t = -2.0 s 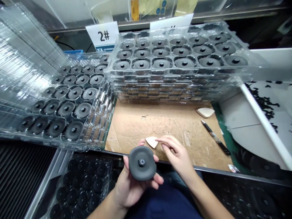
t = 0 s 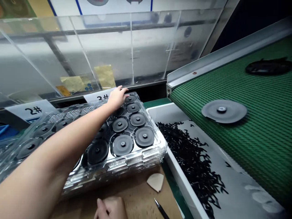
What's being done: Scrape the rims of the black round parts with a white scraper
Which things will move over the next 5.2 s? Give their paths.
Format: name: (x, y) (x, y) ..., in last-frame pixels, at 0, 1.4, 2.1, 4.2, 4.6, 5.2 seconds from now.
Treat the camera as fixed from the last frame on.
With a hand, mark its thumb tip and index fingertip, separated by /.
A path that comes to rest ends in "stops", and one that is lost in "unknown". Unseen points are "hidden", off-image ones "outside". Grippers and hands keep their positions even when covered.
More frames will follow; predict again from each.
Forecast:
black round part: (224, 111) outside hidden hidden hidden outside
right hand: (100, 197)/outside outside unknown

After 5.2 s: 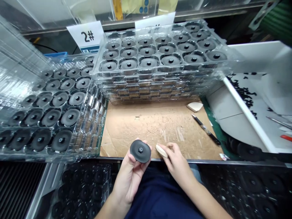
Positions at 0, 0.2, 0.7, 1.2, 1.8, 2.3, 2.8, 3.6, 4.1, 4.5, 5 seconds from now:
black round part: (141, 151) (141, 150) (138, 162) (140, 170) (152, 175) (147, 167) (143, 160) (132, 160) (137, 173) (141, 168) (152, 176)
white triangular scraper: (162, 151) (160, 144) (146, 174) (157, 144) (143, 174) (143, 156) (143, 143) (131, 165) (135, 160) (163, 169) (159, 163)
left hand: (131, 152)/(138, 141) (136, 156)/(137, 140) (132, 172)/(136, 145) (130, 178)/(142, 151) (150, 172)/(156, 160) unknown
right hand: (162, 152)/(158, 145) (159, 148)/(153, 139) (148, 170)/(137, 167) (159, 146)/(149, 140) (171, 185)/(149, 182) (164, 167)/(149, 170) (155, 148)/(143, 145) (129, 165)/(119, 164) (148, 167)/(134, 164) (166, 160)/(159, 155) (162, 164)/(146, 165)

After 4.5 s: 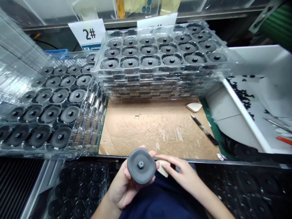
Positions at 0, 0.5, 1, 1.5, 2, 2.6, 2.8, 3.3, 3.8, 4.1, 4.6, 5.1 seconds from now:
black round part: (141, 165) (152, 174) (146, 165) (141, 158) (137, 162) (124, 163) (123, 162) (135, 172) (132, 158) (131, 150) (136, 155) (138, 171)
white triangular scraper: (162, 168) (163, 163) (164, 156) (166, 149) (125, 172) (146, 138) (148, 153) (147, 154) (147, 155) (147, 156) (137, 163) (149, 182)
left hand: (130, 169)/(143, 149) (149, 177)/(154, 154) unknown
right hand: (165, 158)/(158, 154) (162, 162)/(146, 162) (160, 162)/(142, 159) (162, 152)/(154, 142) (142, 174)/(128, 167) (150, 138)/(141, 135) (154, 149)/(148, 146) (137, 159)/(126, 161) (140, 152)/(129, 154) (152, 149)/(147, 148) (138, 159)/(127, 156) (163, 179)/(145, 171)

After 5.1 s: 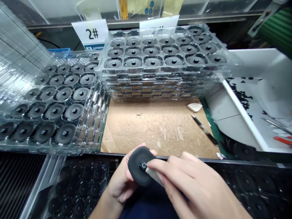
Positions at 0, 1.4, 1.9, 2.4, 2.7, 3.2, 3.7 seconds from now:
black round part: (142, 166) (146, 169) (132, 157) (133, 157) (133, 156) (153, 162) (155, 170)
white triangular scraper: (154, 175) hidden (155, 142) (127, 161) (157, 141) (159, 139) (159, 139)
left hand: (142, 174)/(144, 146) (141, 171)/(151, 156) (124, 166)/(131, 141) unknown
right hand: (167, 172)/(149, 165) (148, 164)/(135, 164) (157, 142)/(149, 140) (145, 171)/(130, 163) (162, 141)/(155, 136) (166, 155)/(159, 149) (163, 175)/(161, 170)

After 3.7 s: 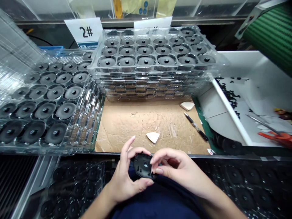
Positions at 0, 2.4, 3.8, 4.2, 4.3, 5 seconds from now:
black round part: hidden outside hidden hidden hidden (273, 37)

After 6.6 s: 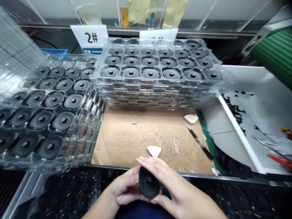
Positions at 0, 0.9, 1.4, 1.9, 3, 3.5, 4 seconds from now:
black round part: (149, 181) (128, 165) (146, 171) (148, 179) (146, 172) (152, 173) (148, 175)
white triangular scraper: (154, 151) (130, 182) (159, 170) (153, 168) (140, 164) (163, 184) (142, 175)
left hand: (140, 178)/(153, 168) (126, 172)/(131, 151) (142, 184)/(146, 154) (149, 174)/(154, 157) (143, 166)/(145, 153) (148, 184)/(147, 154) (155, 175)/(155, 166)
right hand: (154, 198)/(140, 161) (129, 178)/(118, 174) (160, 174)/(149, 168) (150, 159)/(137, 157) (153, 167)/(142, 157) (164, 183)/(154, 186) (157, 174)/(140, 173)

